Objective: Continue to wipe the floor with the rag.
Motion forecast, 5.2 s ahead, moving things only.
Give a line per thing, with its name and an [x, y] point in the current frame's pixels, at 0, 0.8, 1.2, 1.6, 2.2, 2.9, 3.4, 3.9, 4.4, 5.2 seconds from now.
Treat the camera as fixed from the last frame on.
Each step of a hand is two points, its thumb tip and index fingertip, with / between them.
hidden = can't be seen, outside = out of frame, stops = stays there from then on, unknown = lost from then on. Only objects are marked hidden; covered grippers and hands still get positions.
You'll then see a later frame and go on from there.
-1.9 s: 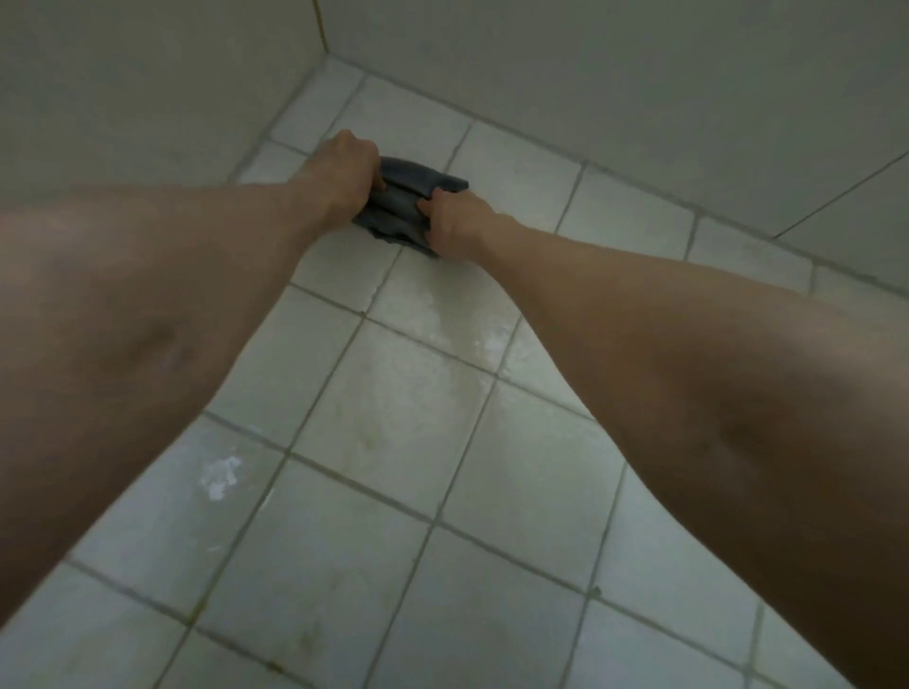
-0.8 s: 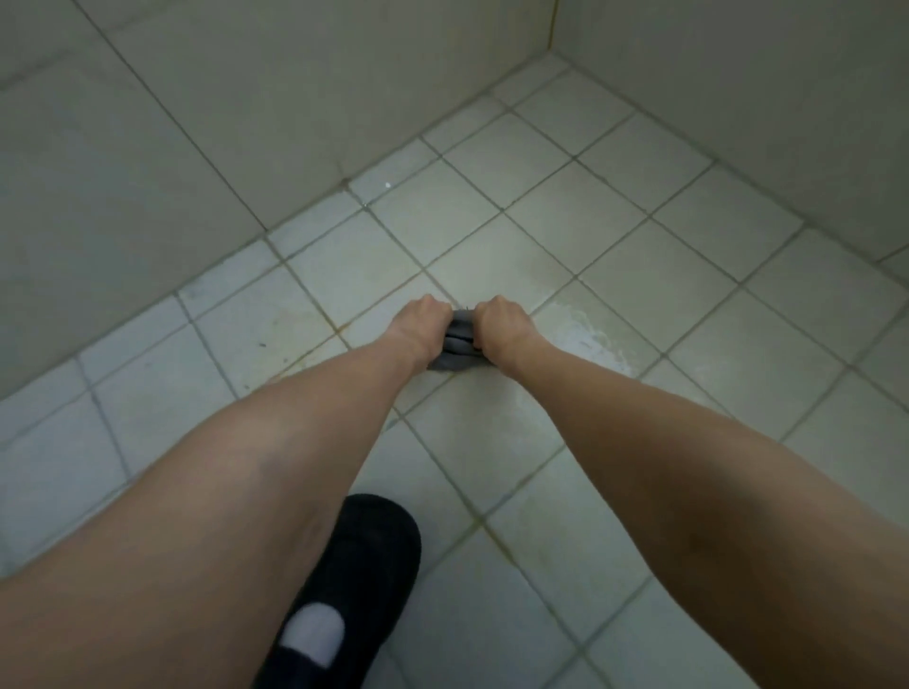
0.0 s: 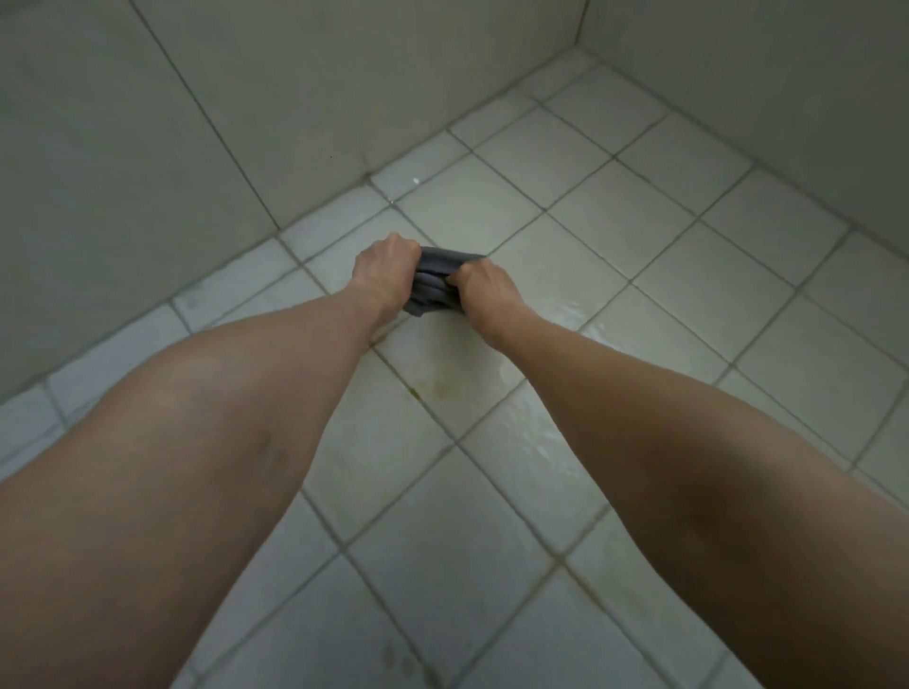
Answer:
gray cloth rag: [435, 280] [389, 247] [422, 353] [469, 481] [317, 370] [275, 324] [232, 270] [277, 364] [279, 368] [256, 345]
left hand: [403, 282]/[402, 264] [359, 243]/[356, 230] [383, 339]/[387, 320] [425, 471]/[431, 441] [272, 378]/[276, 362] [237, 342]/[244, 323] [163, 279]/[178, 266] [209, 367]/[216, 334] [280, 378]/[259, 354] [197, 337]/[216, 338]
right hand: [467, 276]/[460, 278] [409, 238]/[410, 227] [437, 327]/[435, 312] [492, 474]/[476, 455] [331, 338]/[334, 333] [298, 317]/[304, 299] [269, 238]/[265, 224] [285, 318]/[272, 298] [292, 373]/[287, 335] [266, 321]/[275, 303]

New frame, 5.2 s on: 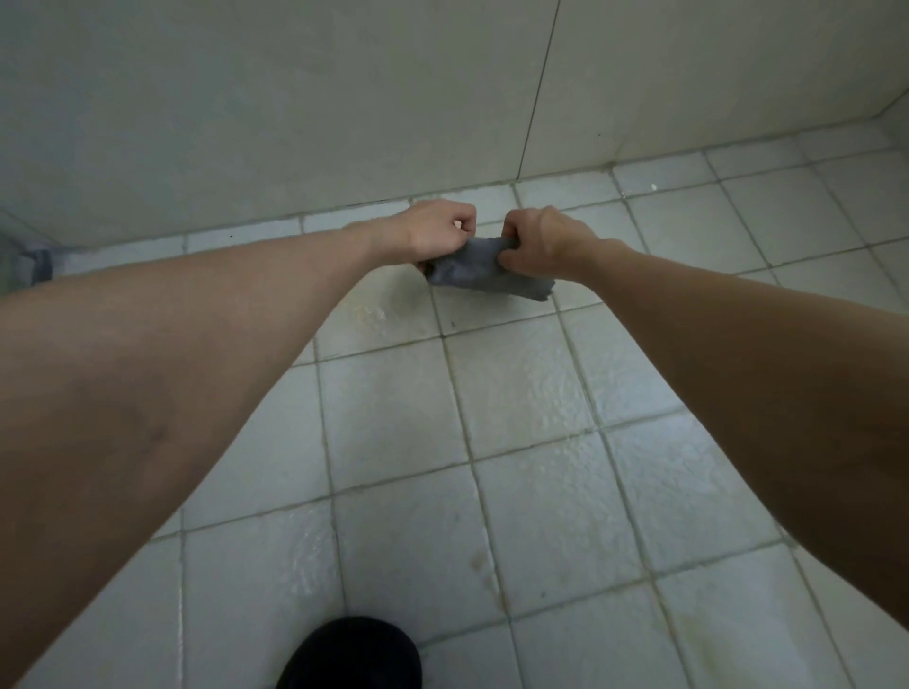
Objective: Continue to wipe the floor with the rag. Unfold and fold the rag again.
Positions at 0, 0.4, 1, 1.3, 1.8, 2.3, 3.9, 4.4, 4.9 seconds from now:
gray cloth rag: [483, 267] [485, 313] [480, 307] [487, 289] [512, 257] [471, 233] [542, 34] [459, 330] [485, 313]
left hand: [450, 239]/[465, 247] [454, 303]/[451, 285] [447, 277]/[456, 270] [448, 238]/[456, 242] [453, 205]/[472, 197] [490, 155]/[468, 174] unknown
right hand: [501, 251]/[508, 240] [503, 295]/[499, 283] [513, 304]/[514, 293] [530, 235]/[532, 246] [534, 180]/[542, 212] [585, 130]/[598, 126] outside [584, 275]/[587, 292] [553, 301]/[566, 258]

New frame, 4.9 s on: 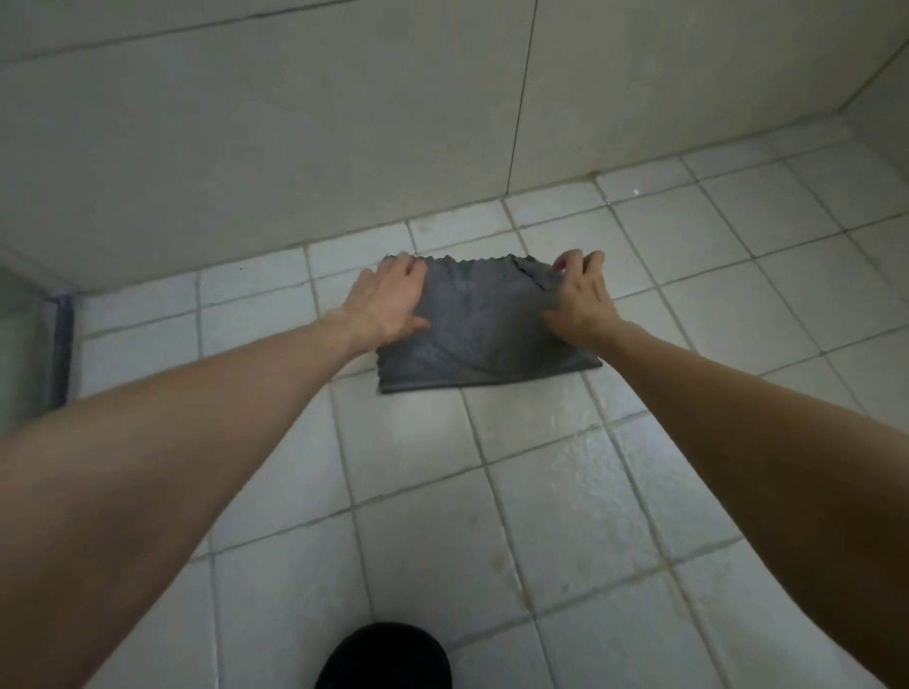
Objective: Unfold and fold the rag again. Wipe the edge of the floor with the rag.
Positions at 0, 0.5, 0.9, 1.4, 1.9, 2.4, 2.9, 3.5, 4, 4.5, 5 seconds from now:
gray cloth rag: [486, 321] [476, 299] [482, 280] [468, 242] [465, 274] [504, 444] [518, 500] [541, 636] [406, 452] [335, 310] [314, 278]
left hand: [426, 324]/[418, 284] [401, 338]/[409, 327] [444, 310]/[452, 288] [427, 239]/[440, 226] [422, 282]/[435, 277] [456, 472]/[461, 460] [474, 531]/[474, 508] [497, 685]/[503, 634] [343, 465]/[357, 448] [264, 311]/[284, 300] [247, 282]/[261, 272]
right hand: [549, 305]/[558, 264] [548, 323]/[548, 323] [524, 298]/[517, 278] [512, 231]/[507, 221] [522, 263]/[512, 257] [551, 434]/[546, 417] [565, 503]/[557, 474] [601, 643]/[583, 608] [469, 445]/[455, 431] [393, 302]/[384, 291] [360, 282]/[349, 259]

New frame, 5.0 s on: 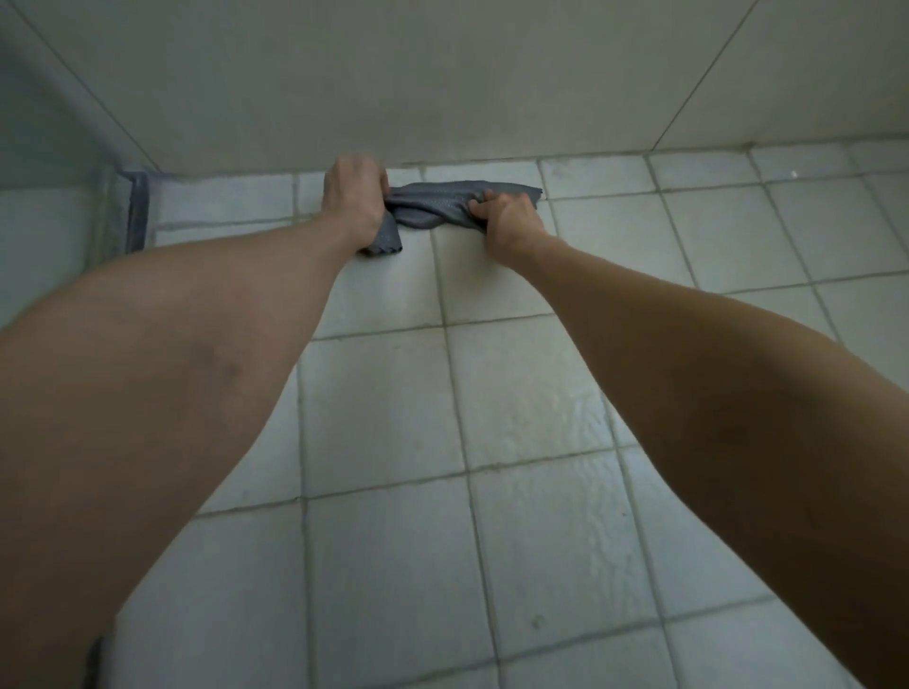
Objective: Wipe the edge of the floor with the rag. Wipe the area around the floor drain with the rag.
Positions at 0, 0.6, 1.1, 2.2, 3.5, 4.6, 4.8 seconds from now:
gray cloth rag: [438, 205] [426, 399] outside [321, 349] [483, 541] outside outside
left hand: [365, 193]/[375, 186] [362, 431]/[378, 413] outside [240, 337]/[261, 327] [451, 565]/[437, 531] outside outside
right hand: [491, 218]/[476, 189] [493, 404]/[494, 382] outside/[508, 685] [393, 351]/[383, 334] [539, 562]/[533, 521] outside outside

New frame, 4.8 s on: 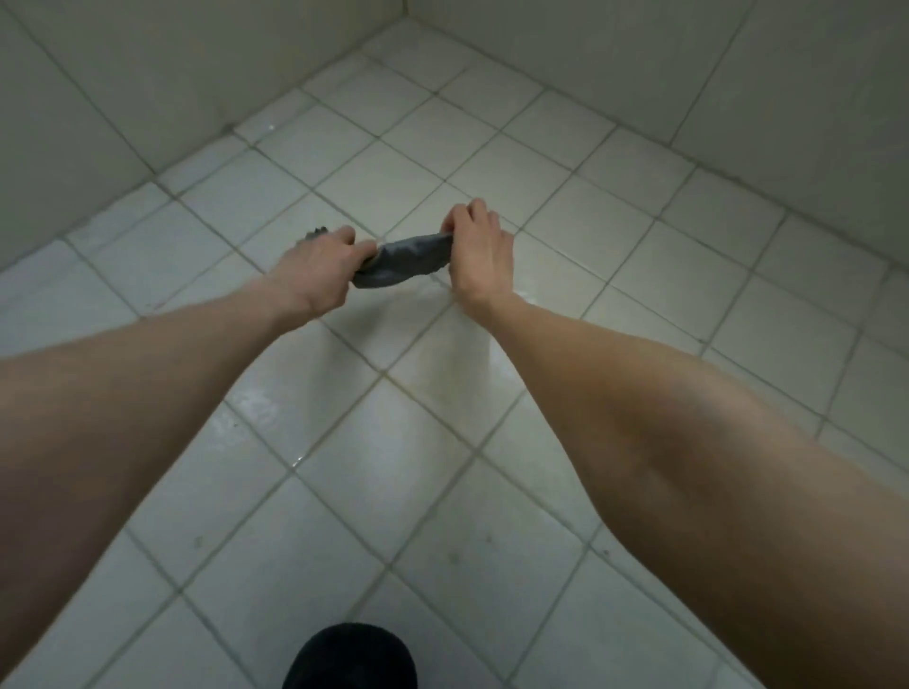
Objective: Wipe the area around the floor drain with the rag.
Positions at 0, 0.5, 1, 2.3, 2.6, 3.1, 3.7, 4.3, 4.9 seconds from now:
gray cloth rag: [401, 260] [413, 305] [535, 372] [630, 392] [758, 514] outside outside outside outside
left hand: [341, 273]/[361, 256] [408, 343]/[417, 303] [558, 402]/[555, 380] [624, 428]/[632, 392] [740, 579]/[761, 513] outside outside outside outside
right hand: [461, 240]/[450, 225] [449, 285]/[447, 264] [590, 328]/[587, 313] [676, 356]/[669, 343] [815, 499]/[808, 474] outside outside outside outside

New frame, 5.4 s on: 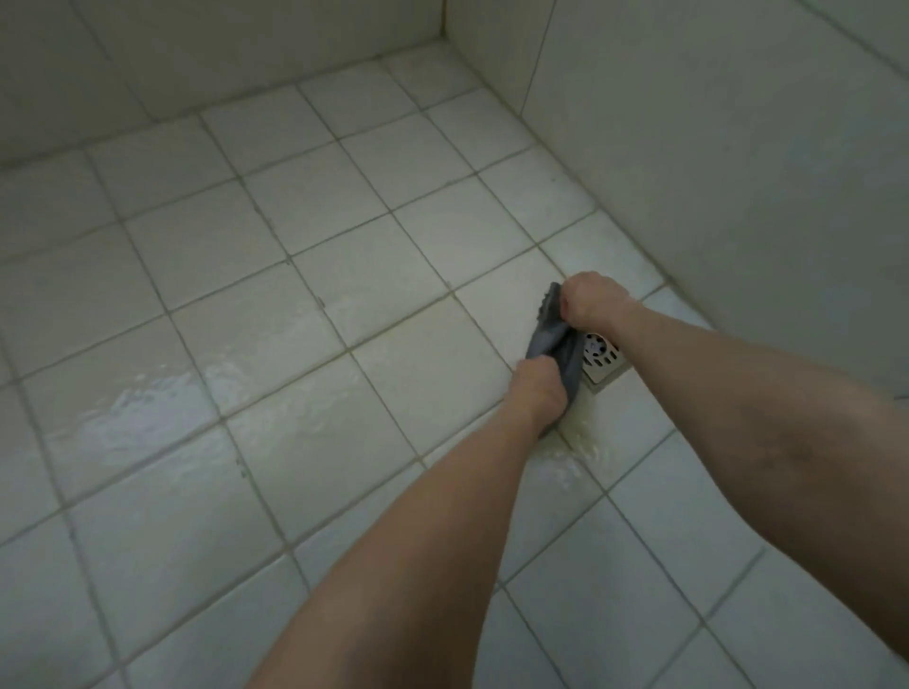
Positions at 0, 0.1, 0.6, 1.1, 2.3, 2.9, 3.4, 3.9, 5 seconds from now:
gray cloth rag: [558, 349] [565, 359] [620, 310] [618, 312] [536, 282] [479, 296] [484, 194] [476, 235] [500, 398]
left hand: [557, 385]/[547, 378] [550, 351]/[547, 352] [615, 297]/[612, 301] [559, 279]/[571, 287] [524, 301]/[508, 285] [451, 231]/[462, 248] [437, 194]/[444, 182] [438, 256]/[456, 226] [468, 395]/[465, 383]
right hand: [567, 305]/[570, 302] [578, 298]/[580, 308] [605, 302]/[602, 302] [609, 295]/[624, 301] [552, 233]/[544, 259] [475, 245]/[470, 288] [524, 217]/[523, 196] [510, 225]/[500, 214] [531, 395]/[519, 392]

